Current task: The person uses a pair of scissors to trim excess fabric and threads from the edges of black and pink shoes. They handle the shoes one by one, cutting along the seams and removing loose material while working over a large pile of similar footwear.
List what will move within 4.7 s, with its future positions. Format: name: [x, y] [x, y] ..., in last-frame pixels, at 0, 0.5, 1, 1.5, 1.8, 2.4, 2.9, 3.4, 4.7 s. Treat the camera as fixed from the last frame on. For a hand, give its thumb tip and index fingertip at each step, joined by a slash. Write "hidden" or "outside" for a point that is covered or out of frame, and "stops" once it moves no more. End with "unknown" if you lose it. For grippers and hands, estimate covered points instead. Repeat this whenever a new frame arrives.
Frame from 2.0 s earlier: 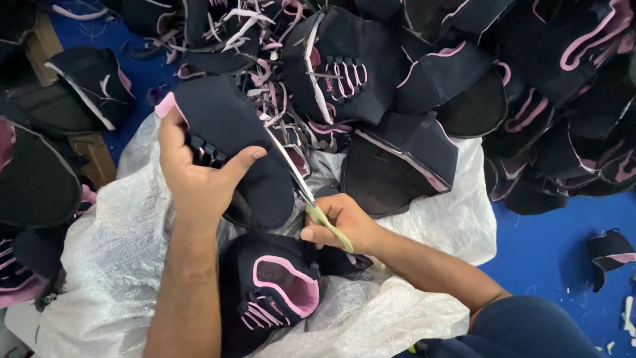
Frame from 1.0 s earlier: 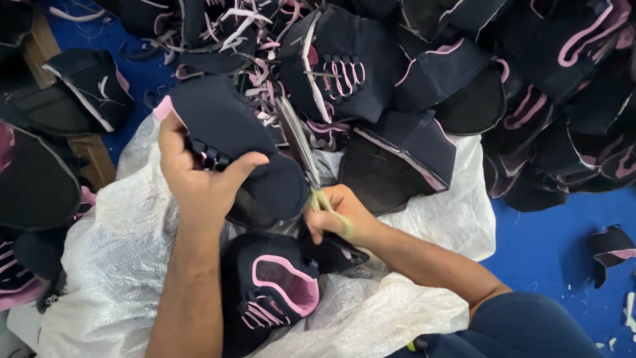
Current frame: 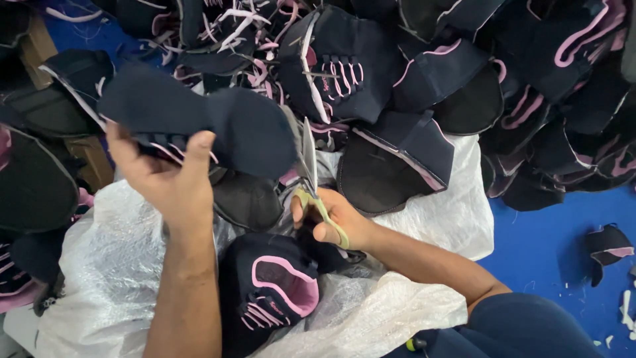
scissors with pale yellow handles: [309, 186] [315, 184] [317, 182] [315, 184] [313, 177] [323, 171] [336, 171] [330, 169] [340, 134]
navy shoe upper with pink trim: [204, 124] [214, 128] [211, 126] [219, 122] [208, 101] [249, 106] [272, 117] [219, 152] [276, 221]
left hand: [208, 136]/[128, 109] [221, 141]/[143, 110] [220, 139]/[142, 110] [226, 139]/[155, 115] [211, 131]/[146, 108] [258, 145]/[191, 105] [272, 152]/[243, 125] [150, 144]/[198, 138] [277, 186]/[274, 145]
right hand: [323, 236]/[298, 220] [316, 228]/[314, 229] [307, 220]/[316, 226] [311, 229]/[304, 218] [303, 212]/[310, 220] [306, 205]/[307, 213] [329, 207]/[311, 209] [311, 199]/[314, 209] [323, 179]/[324, 169]

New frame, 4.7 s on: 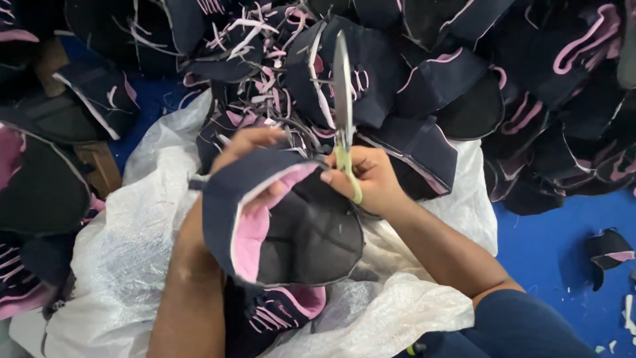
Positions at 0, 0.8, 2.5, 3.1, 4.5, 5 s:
scissors with pale yellow handles: [344, 134] [366, 142] [318, 146] [315, 149] [356, 124] [384, 104]
navy shoe upper with pink trim: [281, 219] [262, 199] hidden hidden hidden hidden
navy shoe upper with pink trim: hidden hidden hidden hidden [293, 155] [295, 132]
left hand: [282, 184]/[279, 144] [229, 143]/[235, 148] [544, 155]/[572, 126] [122, 38]/[87, 12] [225, 126]/[268, 141] [183, 109]/[243, 115]
right hand: [327, 178]/[328, 169] [355, 169]/[362, 162] [334, 169]/[337, 163] [331, 172]/[336, 163] [349, 157]/[341, 156] [357, 140]/[352, 135]

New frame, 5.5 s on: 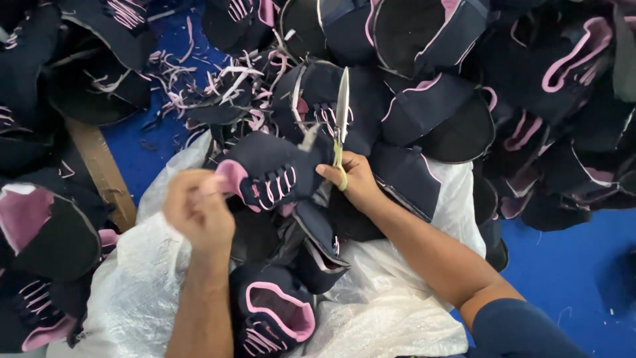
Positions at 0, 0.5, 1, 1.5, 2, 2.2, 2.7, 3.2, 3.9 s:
scissors with pale yellow handles: [339, 139] [328, 155] [318, 212] [295, 220] [292, 240] [299, 238] [302, 237] [291, 239] [304, 236]
navy shoe upper with pink trim: [273, 174] [261, 156] [254, 183] [173, 205] [194, 202] [198, 200] [207, 203] [222, 208] [230, 201]
left hand: [200, 180]/[194, 174] [268, 162]/[220, 135] [264, 167]/[212, 150] [160, 196]/[131, 183] [190, 199]/[160, 184] [195, 197]/[166, 187] [209, 202]/[177, 177] [228, 213]/[203, 183] [212, 188]/[201, 174]
right hand: [320, 169]/[326, 172] [314, 182]/[323, 186] [309, 222]/[319, 213] [318, 276]/[295, 258] [307, 295]/[306, 268] [308, 288]/[318, 270] [306, 280]/[324, 271] [309, 291]/[300, 267] [303, 273]/[318, 268]

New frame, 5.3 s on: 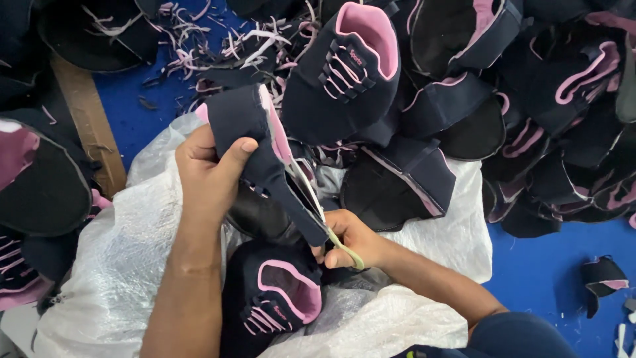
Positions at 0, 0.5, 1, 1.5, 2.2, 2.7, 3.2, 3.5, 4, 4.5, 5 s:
scissors with pale yellow handles: [322, 221] [323, 213] [321, 208] [321, 210] [326, 206] [320, 205] [323, 204] [321, 200] [316, 180] [324, 195] [323, 193]
navy shoe upper with pink trim: [260, 159] [273, 163] [256, 149] [258, 146] [282, 150] [281, 149] [277, 148] [273, 144] [234, 103] [281, 129] [284, 130]
left hand: [251, 142]/[247, 131] [274, 166]/[260, 142] [250, 144]/[244, 134] [267, 149]/[252, 128] [297, 156]/[277, 137] [292, 156]/[274, 133] [290, 157]/[270, 136] [291, 157]/[271, 136] [244, 148]/[228, 129] [281, 165]/[274, 136] [285, 162]/[275, 133]
right hand: [334, 267]/[322, 255] [330, 262]/[324, 254] [319, 250]/[322, 245] [336, 257]/[312, 240] [322, 243]/[318, 238] [316, 238]/[317, 241] [324, 249]/[318, 236] [314, 239]/[318, 234] [309, 222]/[337, 199] [325, 246]/[325, 216] [322, 242]/[321, 220]

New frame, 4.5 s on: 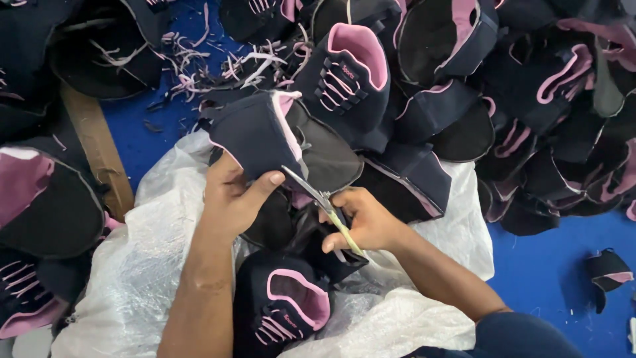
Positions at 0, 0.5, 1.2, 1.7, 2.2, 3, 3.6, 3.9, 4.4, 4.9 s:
scissors with pale yellow handles: [323, 203] [322, 201] [324, 202] [322, 200] [324, 194] [309, 171] [301, 181] stops
navy shoe upper with pink trim: [278, 141] [281, 142] [267, 137] [284, 143] [284, 142] [264, 133] [234, 105] [264, 115] [269, 115] [270, 114]
left hand: [280, 176]/[272, 148] [284, 172]/[273, 145] [274, 168]/[264, 144] [288, 175]/[277, 146] [289, 178]/[278, 162] [219, 135]/[244, 130] [230, 154]/[207, 122] [249, 154]/[236, 123] [268, 164]/[254, 140] [268, 159]/[251, 131]
right hand: [327, 252]/[325, 224] [323, 248]/[322, 227] [338, 251]/[328, 227] [319, 245]/[326, 239] [315, 231]/[326, 231] [302, 196]/[317, 186] [305, 219]/[316, 194] [303, 215]/[318, 195] [307, 214]/[319, 196] [300, 205]/[318, 196]

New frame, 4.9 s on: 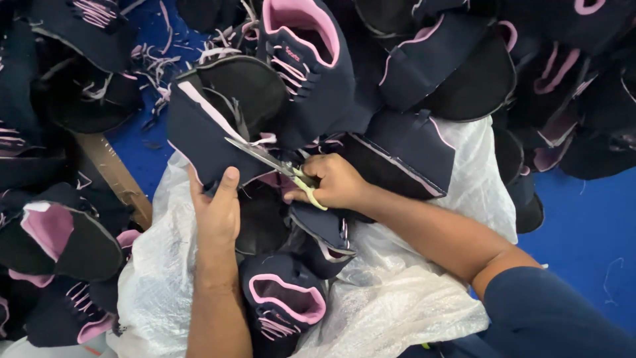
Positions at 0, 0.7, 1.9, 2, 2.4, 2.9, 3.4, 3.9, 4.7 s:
scissors with pale yellow handles: [289, 171] [286, 171] [287, 168] [290, 166] [289, 168] [288, 161] [294, 147] [293, 144] [298, 121]
navy shoe upper with pink trim: [225, 121] [223, 128] [225, 125] [234, 127] [235, 125] [242, 124] [165, 131] [184, 158] [299, 173]
left hand: [236, 171]/[213, 145] [246, 177]/[237, 159] [238, 169]/[220, 148] [251, 172]/[238, 153] [256, 173]/[246, 156] [265, 173]/[254, 155] [144, 185]/[147, 146] [128, 208]/[189, 180] [257, 192]/[246, 166]
right hand: [290, 202]/[311, 186] [290, 205]/[312, 182] [290, 212]/[303, 179] [290, 209]/[301, 176] [287, 202]/[305, 178] [283, 190]/[300, 178] [284, 174]/[299, 172] [285, 175]/[299, 174] [301, 168]/[298, 157]

